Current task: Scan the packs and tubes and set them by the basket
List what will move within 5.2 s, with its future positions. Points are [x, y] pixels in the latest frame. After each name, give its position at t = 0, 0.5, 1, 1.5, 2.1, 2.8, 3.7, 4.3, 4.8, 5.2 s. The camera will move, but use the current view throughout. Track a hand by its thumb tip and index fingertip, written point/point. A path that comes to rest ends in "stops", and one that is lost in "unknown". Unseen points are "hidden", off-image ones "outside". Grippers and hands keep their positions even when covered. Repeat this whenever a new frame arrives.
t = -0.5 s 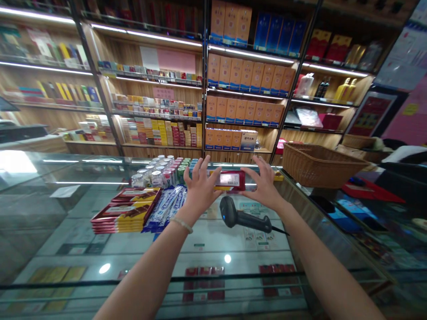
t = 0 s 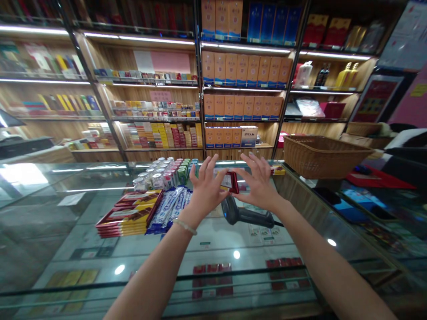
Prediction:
red and yellow snack pack: [229, 181] [229, 179] [233, 185] [235, 179] [232, 177] [252, 169] [274, 161] [269, 162] stops
left hand: [226, 191]/[226, 172] [226, 188]/[224, 168] [233, 195]/[232, 173] [227, 192]/[221, 165] [219, 189]/[216, 170] [240, 176]/[238, 163] [267, 165]/[261, 157] [265, 166]/[258, 158] [266, 168]/[258, 162] [267, 169]/[257, 160]
right hand: [233, 192]/[233, 172] [240, 186]/[240, 166] [237, 190]/[237, 172] [240, 190]/[242, 173] [240, 187]/[244, 169] [262, 178]/[261, 160] [284, 167]/[280, 155] [279, 167]/[275, 158] [277, 172]/[275, 164] [280, 171]/[275, 160]

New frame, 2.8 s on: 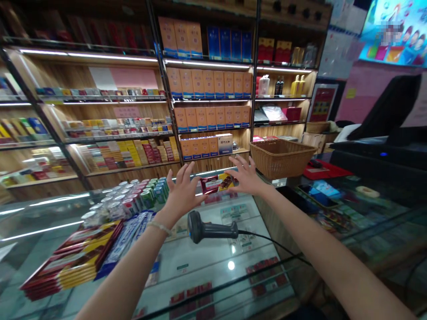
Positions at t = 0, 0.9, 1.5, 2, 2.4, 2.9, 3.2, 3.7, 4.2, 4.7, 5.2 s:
red and yellow snack pack: [218, 184] [242, 171] [239, 171] [238, 173] [239, 173] [243, 176] stops
left hand: [205, 193]/[202, 181] [235, 176]/[230, 168] [236, 176]/[229, 169] [237, 178]/[230, 172] [238, 178]/[229, 171] [239, 183]/[236, 174] [239, 184]/[235, 175] [239, 184]/[235, 172] [226, 176]/[220, 163] [195, 181]/[189, 166] [164, 201]/[159, 186]
right hand: [228, 191]/[226, 173] [252, 175]/[247, 164] [249, 175]/[245, 166] [249, 179]/[246, 171] [250, 178]/[245, 168] [249, 180]/[251, 171] [250, 180]/[251, 172] [249, 180]/[250, 169] [239, 180]/[239, 167] [210, 182]/[211, 167] [196, 195]/[198, 181]

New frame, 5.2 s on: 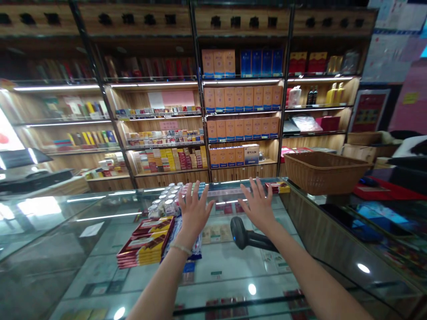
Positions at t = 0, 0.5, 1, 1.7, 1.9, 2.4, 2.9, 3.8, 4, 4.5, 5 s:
red and yellow snack pack: [154, 225] [154, 225] [154, 225] [154, 225] [154, 225] [160, 227] [162, 226] [187, 202] [203, 195] [235, 187] [239, 194]
left hand: [212, 199]/[208, 185] [210, 202]/[206, 189] [204, 199]/[200, 186] [134, 224]/[131, 215] [134, 231]/[131, 225] [144, 235]/[138, 238] [145, 236]/[142, 238] [170, 215]/[166, 214] [187, 209]/[183, 206] [222, 196]/[218, 194] [227, 203]/[222, 198]
right hand: [239, 198]/[240, 185] [239, 203]/[238, 191] [223, 202]/[223, 191] [169, 228]/[177, 212] [165, 230]/[173, 215] [162, 234]/[173, 221] [164, 235]/[173, 222] [195, 211]/[198, 194] [212, 204]/[214, 188] [246, 194]/[248, 179] [251, 200]/[253, 186]

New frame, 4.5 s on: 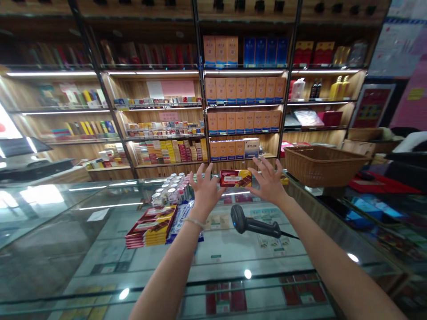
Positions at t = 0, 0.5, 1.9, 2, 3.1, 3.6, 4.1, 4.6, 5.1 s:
black handheld barcode scanner: [252, 224] [252, 224] [252, 224] [252, 224] [252, 224] [252, 224] [252, 224] [248, 221] [247, 217]
red and yellow snack pack: [236, 178] [240, 184] [237, 191] [237, 190] [244, 188] [239, 188] [230, 185] [228, 187] [226, 187]
left hand: [223, 186]/[219, 184] [227, 193]/[223, 188] [233, 196]/[233, 180] [232, 195]/[232, 179] [240, 199]/[224, 170] [234, 198]/[231, 180] [223, 194]/[221, 179] [220, 198]/[219, 182] [219, 197]/[218, 181]
right hand: [246, 184]/[249, 170] [250, 190]/[253, 176] [242, 200]/[244, 175] [250, 191]/[252, 169] [251, 194]/[253, 180] [249, 194]/[251, 179] [246, 197]/[247, 176] [249, 233]/[249, 213] [253, 227]/[249, 217]

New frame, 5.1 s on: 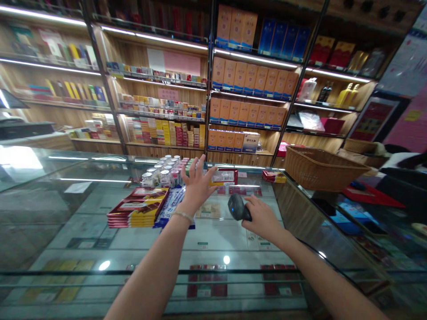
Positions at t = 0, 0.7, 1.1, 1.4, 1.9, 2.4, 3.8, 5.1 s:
black handheld barcode scanner: [241, 210] [247, 198] [248, 197] [253, 192] [240, 206] [247, 215] stops
red and yellow snack pack: [224, 177] [221, 176] [221, 176] [221, 176] [223, 176] [225, 176] [231, 179] [236, 181]
left hand: [215, 186]/[216, 170] [213, 184]/[212, 169] [213, 185]/[213, 169] [213, 186]/[212, 169] [214, 186]/[214, 169] [216, 186]/[217, 169] [230, 187]/[229, 169] [227, 190]/[226, 169]
right hand: [246, 221]/[243, 210] [248, 213]/[247, 197] [249, 212]/[249, 196] [253, 204]/[253, 195] [242, 217]/[242, 208] [243, 189]/[248, 170] [245, 191]/[247, 164] [247, 190]/[250, 175]

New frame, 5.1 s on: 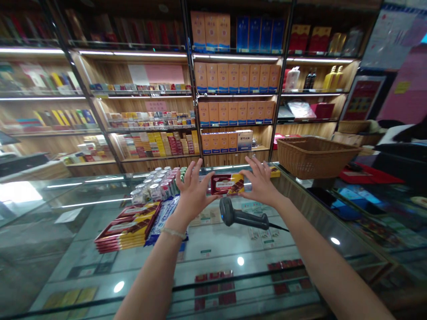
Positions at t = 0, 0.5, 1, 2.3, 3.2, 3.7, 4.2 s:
red and yellow snack pack: [228, 184] [255, 172] [282, 168] [269, 162] stops
left hand: [217, 195]/[213, 175] [238, 183]/[235, 169] [266, 183]/[261, 169] [262, 170]/[255, 164] [263, 174]/[259, 161] [248, 167]/[243, 154] [218, 172]/[214, 157]
right hand: [239, 192]/[240, 176] [263, 183]/[259, 167] [287, 183]/[283, 168] [276, 172]/[270, 164] [276, 175]/[273, 162] [260, 169]/[259, 154] [236, 172]/[237, 157]

